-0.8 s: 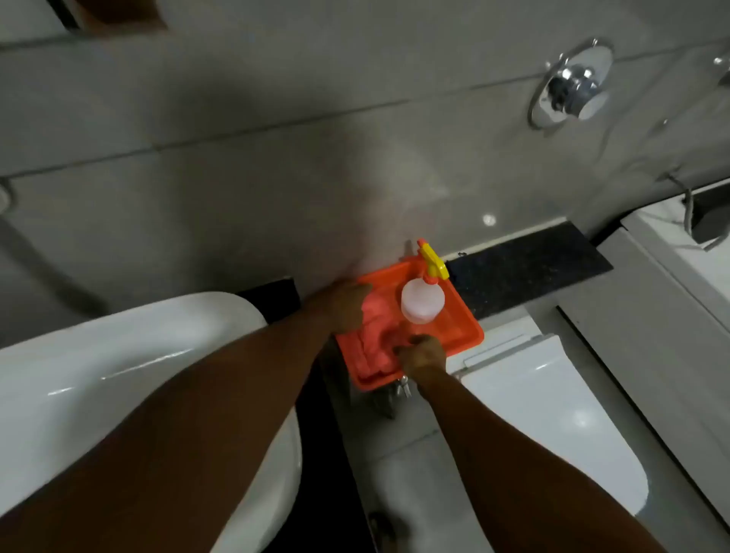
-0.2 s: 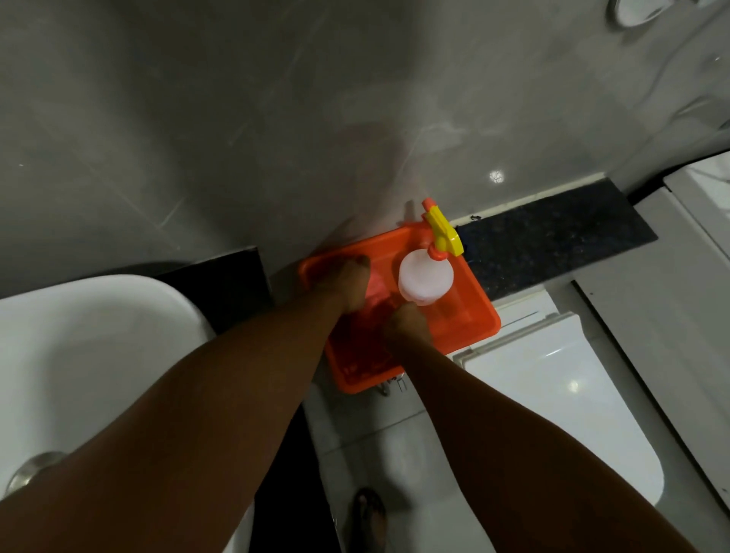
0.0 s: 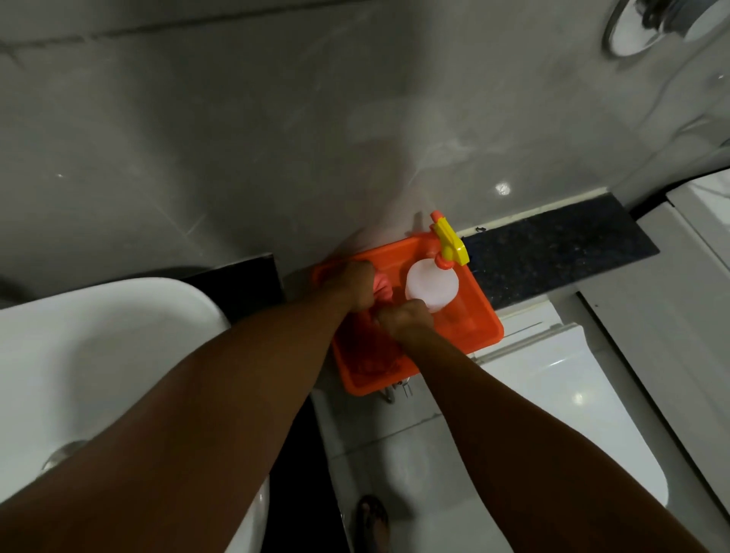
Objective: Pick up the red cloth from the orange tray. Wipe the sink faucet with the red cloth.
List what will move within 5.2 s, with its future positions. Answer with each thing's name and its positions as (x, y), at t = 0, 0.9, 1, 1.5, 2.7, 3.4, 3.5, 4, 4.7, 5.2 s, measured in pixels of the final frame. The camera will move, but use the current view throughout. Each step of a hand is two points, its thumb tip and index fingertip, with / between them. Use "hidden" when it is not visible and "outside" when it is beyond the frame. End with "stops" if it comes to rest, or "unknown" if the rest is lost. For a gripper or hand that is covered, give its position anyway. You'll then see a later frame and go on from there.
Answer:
red cloth: (380, 292) outside outside outside outside outside outside outside outside outside
right hand: (379, 309)/(382, 311) outside outside outside outside outside outside outside outside outside

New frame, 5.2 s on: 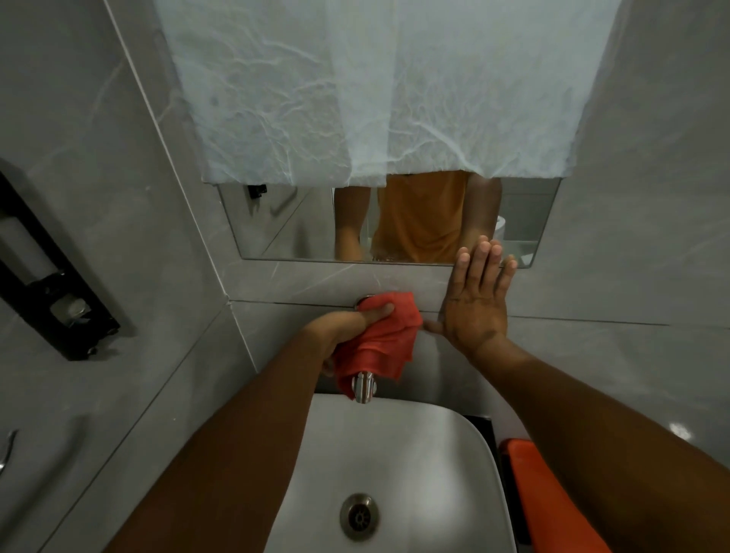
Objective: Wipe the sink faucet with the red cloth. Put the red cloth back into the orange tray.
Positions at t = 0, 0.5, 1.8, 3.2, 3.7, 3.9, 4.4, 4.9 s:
red cloth: (380, 341) (384, 329) (387, 349) (372, 370) (457, 365) (534, 398) (571, 497) (560, 511)
left hand: (399, 306)/(374, 336) (392, 306)/(405, 320) (399, 343)/(393, 347) (378, 347)/(373, 328) (424, 346)/(467, 344) (509, 390)/(541, 396) (577, 452)/(559, 448) (562, 479)/(549, 465)
right hand: (413, 323)/(469, 248) (415, 325)/(470, 249) (415, 323)/(476, 248) (371, 357)/(370, 359) (490, 330)/(466, 327) (583, 360)/(547, 361) (594, 540)/(589, 529) (576, 521)/(575, 531)

